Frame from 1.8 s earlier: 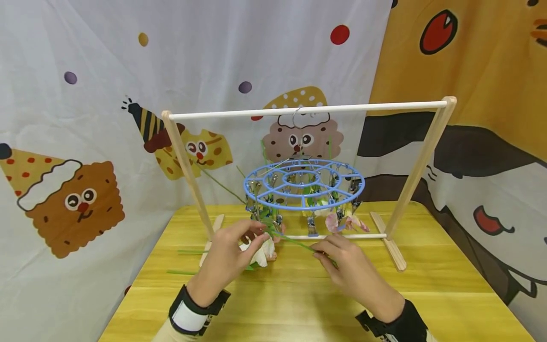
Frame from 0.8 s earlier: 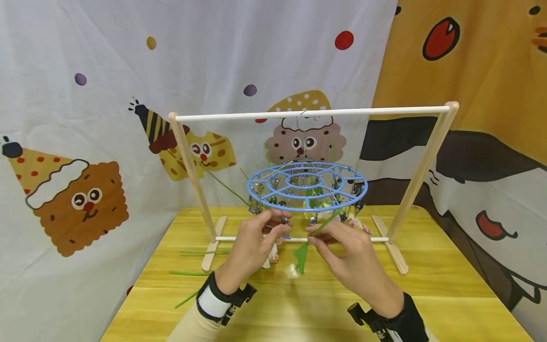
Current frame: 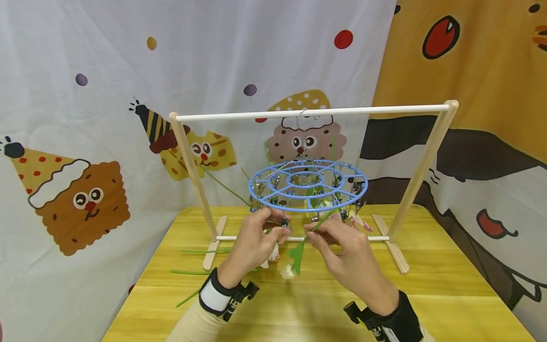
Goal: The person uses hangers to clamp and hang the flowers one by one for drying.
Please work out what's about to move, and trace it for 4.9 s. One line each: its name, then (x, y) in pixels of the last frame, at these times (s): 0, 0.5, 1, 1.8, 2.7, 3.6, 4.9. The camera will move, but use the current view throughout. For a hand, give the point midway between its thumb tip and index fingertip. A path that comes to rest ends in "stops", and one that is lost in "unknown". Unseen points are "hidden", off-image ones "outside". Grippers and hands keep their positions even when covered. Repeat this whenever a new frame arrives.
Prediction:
white tulip with green stem: (307, 237) (308, 237) (303, 235) (290, 233) (279, 223) (263, 208) (263, 208)
white tulip with green stem: (209, 273) (209, 273) (209, 273) (209, 273) (209, 273) (209, 273) (224, 268)
left hand: (294, 226) (293, 229) (291, 228) (290, 229) (283, 222) (255, 203) (224, 274)
right hand: (311, 237) (310, 238) (307, 237) (299, 234) (302, 244) (290, 276) (263, 272)

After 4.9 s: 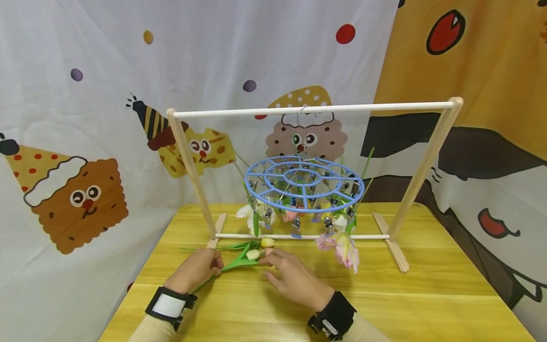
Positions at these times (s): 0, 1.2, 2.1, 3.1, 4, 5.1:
white tulip with green stem: (223, 267) (265, 257) (277, 256) (307, 253) (316, 246) (316, 246)
left hand: (223, 272) (266, 260) (267, 258) (261, 233) (274, 227) (302, 222)
right hand: (263, 271) (269, 265) (287, 262) (315, 258) (320, 254) (318, 246)

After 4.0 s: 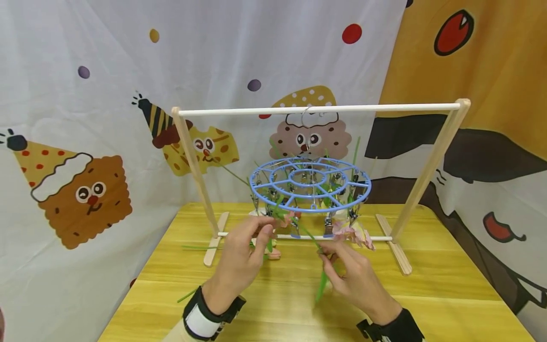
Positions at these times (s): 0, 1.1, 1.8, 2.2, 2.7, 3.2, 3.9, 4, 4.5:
white tulip with green stem: (319, 247) (319, 246) (314, 239) (312, 237) (310, 235) (308, 235) (304, 235) stops
left hand: (277, 226) (305, 223) (306, 224) (303, 227) (301, 229) (298, 228) stops
right hand: (323, 255) (321, 247) (319, 242) (320, 238) (319, 238) (318, 238) (312, 238) stops

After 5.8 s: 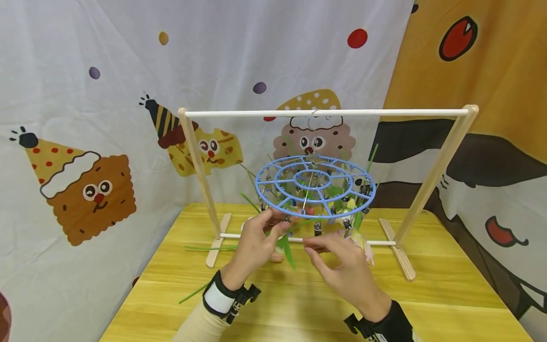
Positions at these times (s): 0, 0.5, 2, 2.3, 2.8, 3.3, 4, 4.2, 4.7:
white tulip with green stem: (289, 229) (278, 227) (308, 236) stops
pink tulip with green stem: (229, 271) (229, 271) (237, 267) (236, 268) (238, 270) (245, 273) (256, 277) (259, 278) (266, 282)
left hand: (294, 223) (280, 219) (238, 269) (236, 273) (236, 274) (242, 277) (254, 280) (257, 283) (265, 286)
right hand: (309, 249) (298, 269) (270, 277) (265, 278) (261, 280) (260, 281) (263, 286) (265, 285) (271, 290)

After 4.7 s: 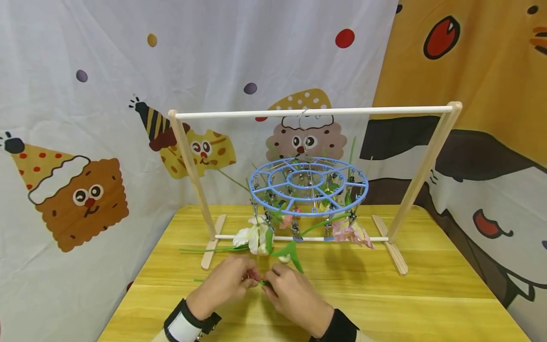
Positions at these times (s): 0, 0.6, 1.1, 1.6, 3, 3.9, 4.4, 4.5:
pink tulip with green stem: (261, 281) (270, 282) (278, 277) (292, 272) (312, 252) (320, 251) (314, 248) (312, 247)
left hand: (259, 285) (262, 281) (249, 256) (239, 235) (311, 250) (313, 233) (314, 227) (314, 227)
right hand: (266, 289) (275, 290) (285, 285) (298, 280) (317, 263) (322, 257) (317, 254) (315, 254)

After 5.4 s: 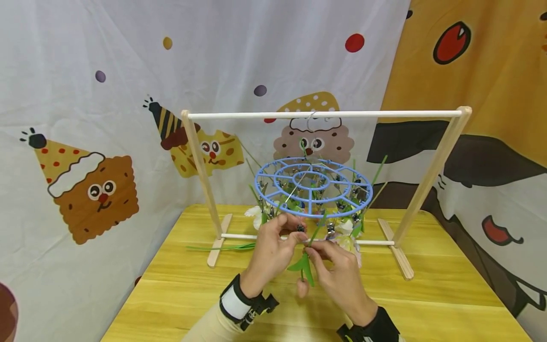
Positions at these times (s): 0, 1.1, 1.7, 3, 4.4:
pink tulip with green stem: (309, 244) (306, 242) (305, 239) (314, 234) (314, 234)
left hand: (309, 230) (307, 232) (310, 231) (265, 243) (233, 251)
right hand: (310, 252) (306, 249) (306, 249) (305, 267) (278, 276)

